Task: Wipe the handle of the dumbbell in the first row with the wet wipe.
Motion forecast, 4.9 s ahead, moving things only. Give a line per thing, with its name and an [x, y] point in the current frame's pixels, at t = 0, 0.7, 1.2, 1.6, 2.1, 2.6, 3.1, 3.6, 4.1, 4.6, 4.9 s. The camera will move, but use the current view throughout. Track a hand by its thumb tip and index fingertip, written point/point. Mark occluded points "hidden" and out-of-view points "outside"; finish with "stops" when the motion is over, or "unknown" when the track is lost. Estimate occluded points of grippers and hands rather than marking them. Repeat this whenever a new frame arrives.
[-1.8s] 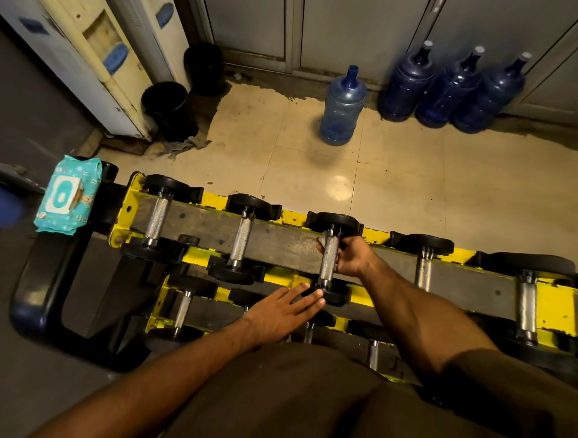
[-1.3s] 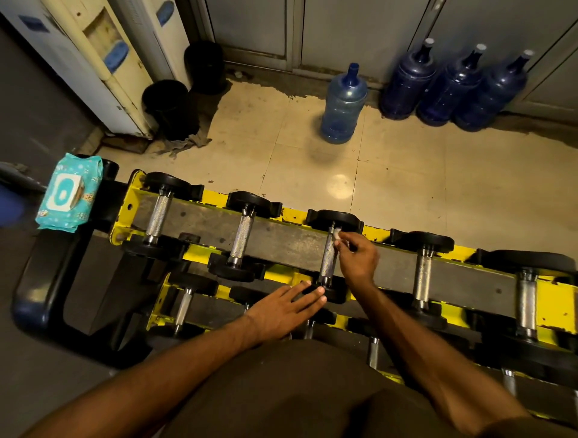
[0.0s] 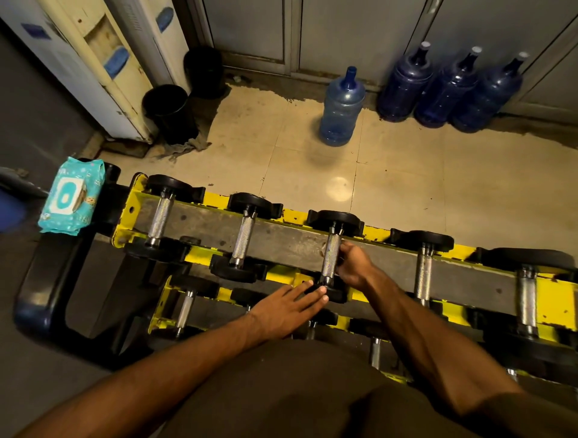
crumpled white wet wipe: hidden [321, 254] [322, 261] [323, 267] [324, 274] [319, 273] [314, 271] [323, 278] [338, 280] [381, 300] [424, 323]
left hand: [290, 322]/[324, 293] [293, 322]/[324, 295] [292, 324]/[325, 296] [289, 325]/[321, 298] [286, 325]/[316, 296] [287, 335]/[318, 298] [289, 333]/[321, 297] [291, 334]/[318, 299] [304, 331]/[319, 298] [386, 317]/[377, 280] [421, 320]/[422, 314]
right hand: [338, 248]/[327, 244] [324, 270]/[319, 252] [320, 275]/[316, 272] [314, 272]/[316, 269] [330, 283]/[324, 277] [338, 278]/[336, 284] [317, 272]/[314, 267] [325, 278]/[323, 275] [335, 285]/[335, 279] [384, 300]/[383, 294] [426, 322]/[420, 312]

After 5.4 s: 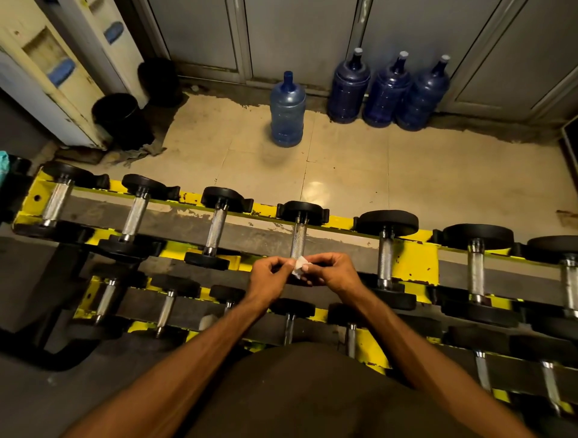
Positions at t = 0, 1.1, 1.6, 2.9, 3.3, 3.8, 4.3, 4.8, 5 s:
crumpled white wet wipe: [300, 267] [280, 262] [307, 267] hidden hidden [298, 244] [301, 251] [304, 258] [308, 255]
left hand: [291, 263]/[295, 264] [280, 304]/[290, 275] [282, 306]/[294, 271] [274, 310]/[291, 279] [275, 302]/[291, 269] stops
right hand: [305, 268]/[302, 262] [280, 260]/[281, 256] [312, 268]/[312, 270] [283, 266]/[282, 260] [298, 264]/[297, 261] [296, 248]/[294, 241] [286, 265]/[285, 258] [306, 259]/[306, 258] [311, 260]/[309, 257]

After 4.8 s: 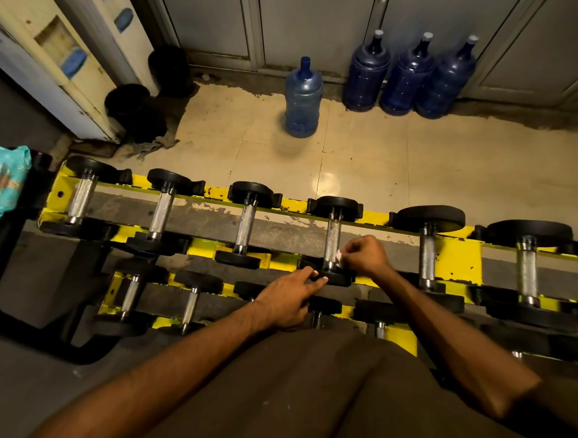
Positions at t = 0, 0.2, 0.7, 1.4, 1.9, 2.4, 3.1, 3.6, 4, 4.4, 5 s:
crumpled white wet wipe: [340, 256] [342, 253] [345, 243] hidden hidden [327, 252] [340, 242] [340, 229] [335, 222] [339, 223] [345, 226]
left hand: [313, 301]/[329, 269] [314, 302]/[330, 269] [312, 302]/[330, 270] [313, 302]/[330, 268] [313, 302]/[329, 277] [311, 300]/[328, 268] [315, 298]/[330, 270] [316, 293]/[329, 264] [310, 300]/[329, 266] [302, 306]/[324, 269] [304, 306]/[325, 268]
right hand: [342, 257]/[341, 256] [346, 258]/[343, 255] [350, 248]/[346, 243] [325, 243]/[321, 234] [316, 255]/[317, 249] [323, 254]/[321, 249] [342, 246]/[342, 242] [339, 232]/[337, 225] [339, 234]/[335, 223] [326, 238]/[318, 229] [345, 225]/[349, 220]

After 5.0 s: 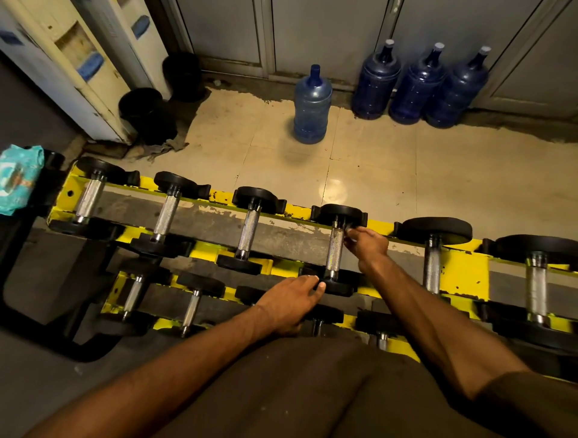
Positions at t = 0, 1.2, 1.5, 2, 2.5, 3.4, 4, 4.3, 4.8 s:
crumpled white wet wipe: [347, 235] [329, 225] [329, 229] [329, 234] [329, 239] [344, 261] [344, 241] [344, 246] [344, 236]
right hand: [347, 233]/[351, 229] [337, 243]/[331, 225] [321, 248]/[321, 242] [320, 263]/[321, 258] [331, 248]/[329, 238] [346, 259]/[339, 251] [346, 245]/[343, 238] [346, 252]/[344, 246] [342, 239]/[346, 235]

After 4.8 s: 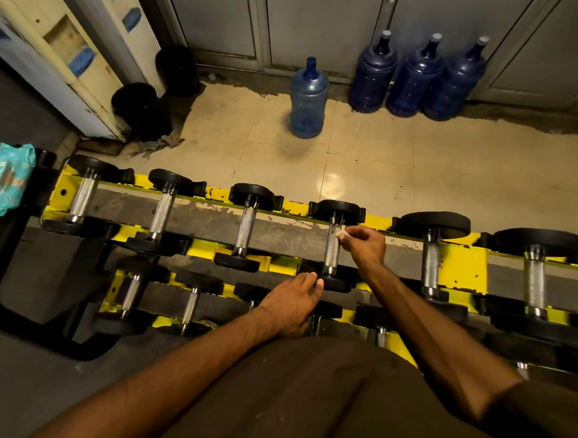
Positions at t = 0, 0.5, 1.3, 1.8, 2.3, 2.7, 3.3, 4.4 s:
crumpled white wet wipe: [341, 232] [335, 231] hidden hidden hidden hidden [345, 236] [342, 245]
left hand: [310, 314]/[324, 274] [309, 313]/[322, 272] [313, 315]/[322, 275] [311, 315]/[321, 280] [308, 319]/[319, 281] [309, 319]/[317, 285] [311, 319]/[324, 275] [310, 319]/[322, 275]
right hand: [339, 235]/[344, 231] [334, 233]/[339, 227] [325, 247]/[325, 235] [319, 233]/[318, 229] [316, 243]/[321, 243] [313, 243]/[319, 241] [345, 237]/[343, 235] [346, 246]/[342, 239]

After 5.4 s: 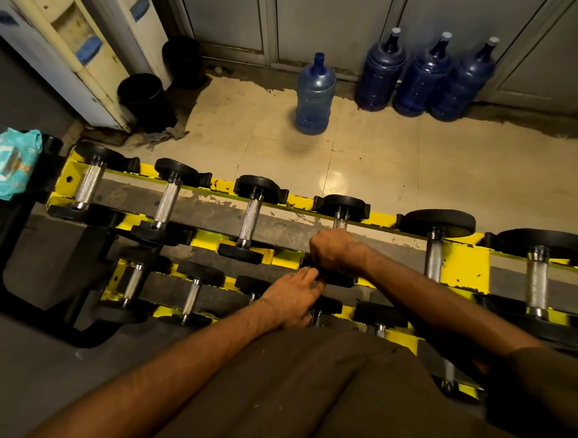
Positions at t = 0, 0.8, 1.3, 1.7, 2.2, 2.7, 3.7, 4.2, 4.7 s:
crumpled white wet wipe: hidden hidden [352, 244] [378, 278] [376, 312] [417, 321] [433, 299] [439, 290] [444, 289]
left hand: [312, 314]/[324, 276] [313, 313]/[328, 271] [311, 305]/[320, 265] [353, 322]/[352, 290] [377, 330]/[381, 305] [426, 326]/[419, 311] [429, 327]/[442, 297] [427, 326]/[437, 294] [431, 329]/[440, 295]
right hand: [314, 258]/[318, 256] [344, 229]/[341, 226] [351, 245]/[353, 233] [379, 283]/[379, 274] [381, 315]/[377, 303] [427, 330]/[419, 310] [423, 289]/[423, 288] [440, 289]/[440, 286] [450, 291]/[439, 295]

